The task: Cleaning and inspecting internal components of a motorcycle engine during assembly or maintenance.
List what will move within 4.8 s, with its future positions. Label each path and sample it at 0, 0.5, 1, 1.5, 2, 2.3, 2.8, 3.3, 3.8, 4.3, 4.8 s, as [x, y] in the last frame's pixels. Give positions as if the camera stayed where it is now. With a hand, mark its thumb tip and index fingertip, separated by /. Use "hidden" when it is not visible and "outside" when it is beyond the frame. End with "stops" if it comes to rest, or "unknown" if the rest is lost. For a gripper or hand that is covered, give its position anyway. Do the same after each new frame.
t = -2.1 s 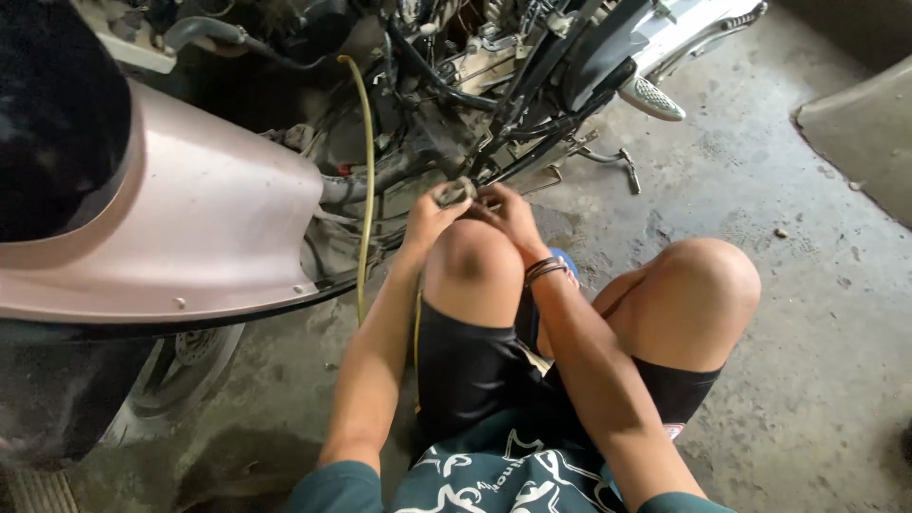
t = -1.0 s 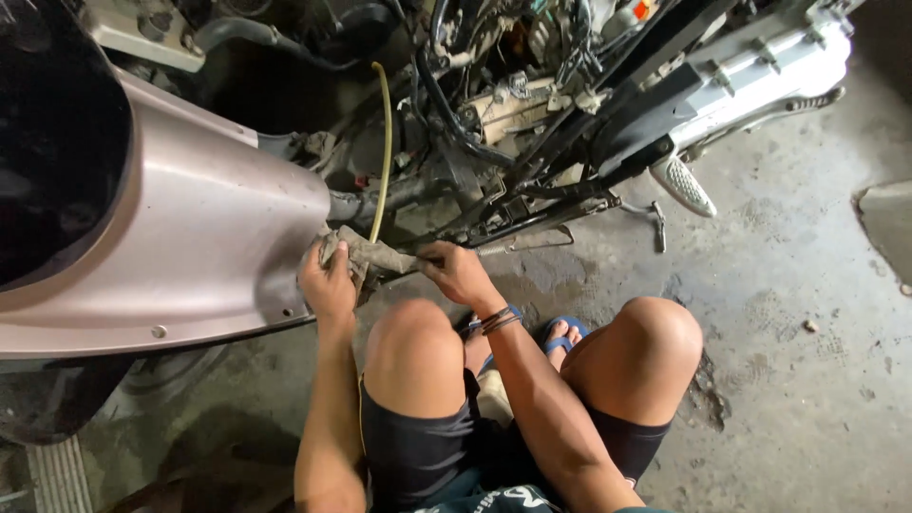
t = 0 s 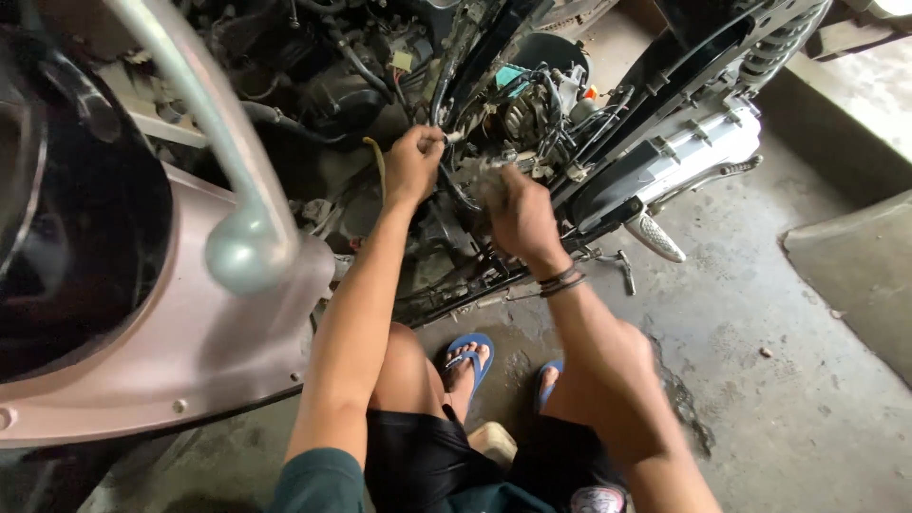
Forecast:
dirty grey rag: [492, 191] [458, 202] [466, 213] [570, 265] [585, 337] [564, 342] [497, 186] [412, 184] [396, 183] [409, 185] [422, 179]
small metal wrench: [627, 274] [627, 274] [627, 274] [627, 274] [627, 274] [636, 278] [794, 185] hidden hidden hidden hidden
left hand: [440, 142]/[441, 136] [427, 165]/[408, 153] [407, 143]/[399, 136] [554, 284]/[551, 275] [586, 346]/[583, 339] [560, 346]/[553, 346] [506, 186]/[492, 180] [421, 181]/[411, 171] [406, 184]/[399, 175] [425, 180]/[413, 180] [439, 172]/[427, 180]
right hand: [474, 194]/[481, 191] [453, 210]/[456, 208] [474, 201]/[481, 197] [657, 219]/[645, 222] [640, 290]/[641, 291] [632, 288]/[640, 293] [782, 194]/[789, 196] [491, 94]/[492, 86] [471, 135]/[478, 128] [473, 131]/[481, 135] [467, 140]/[474, 143]

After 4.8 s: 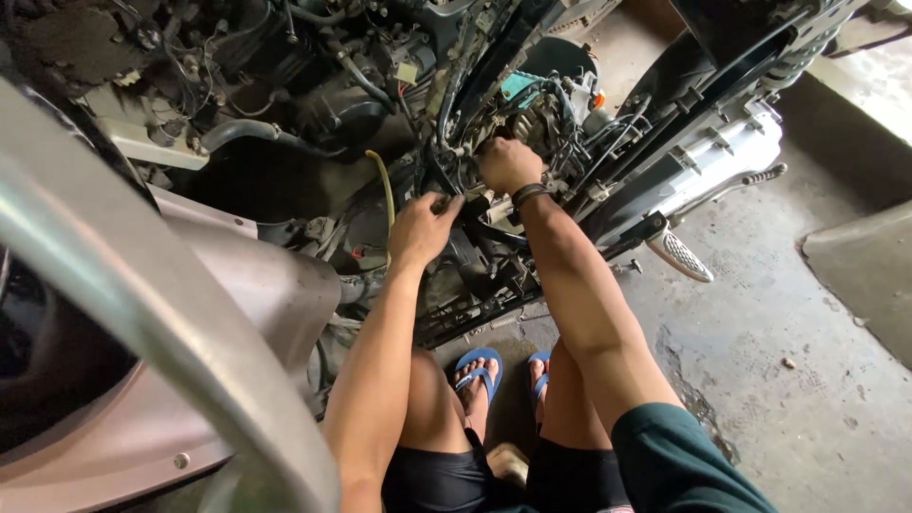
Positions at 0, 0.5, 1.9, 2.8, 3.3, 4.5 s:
right hand: [484, 159]/[490, 162] [480, 141]/[488, 143] [473, 161]/[474, 167] [480, 165]/[478, 170] [479, 162]/[483, 167] [476, 146]/[481, 148]

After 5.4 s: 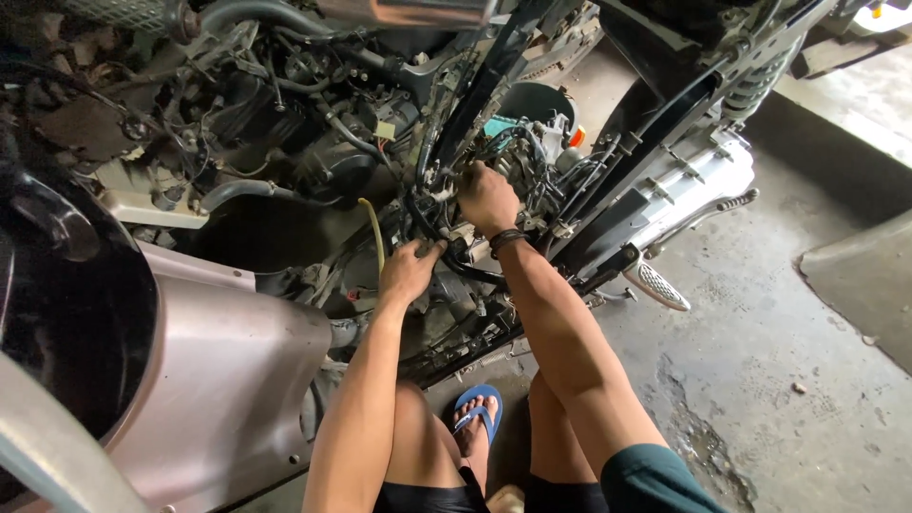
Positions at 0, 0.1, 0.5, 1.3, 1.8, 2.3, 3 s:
right hand: [457, 184]/[465, 183] [448, 194]/[454, 189] [449, 205]/[455, 210] [449, 193]/[459, 196] [457, 190]/[460, 193] [456, 189]/[453, 182] [456, 193]/[459, 191]

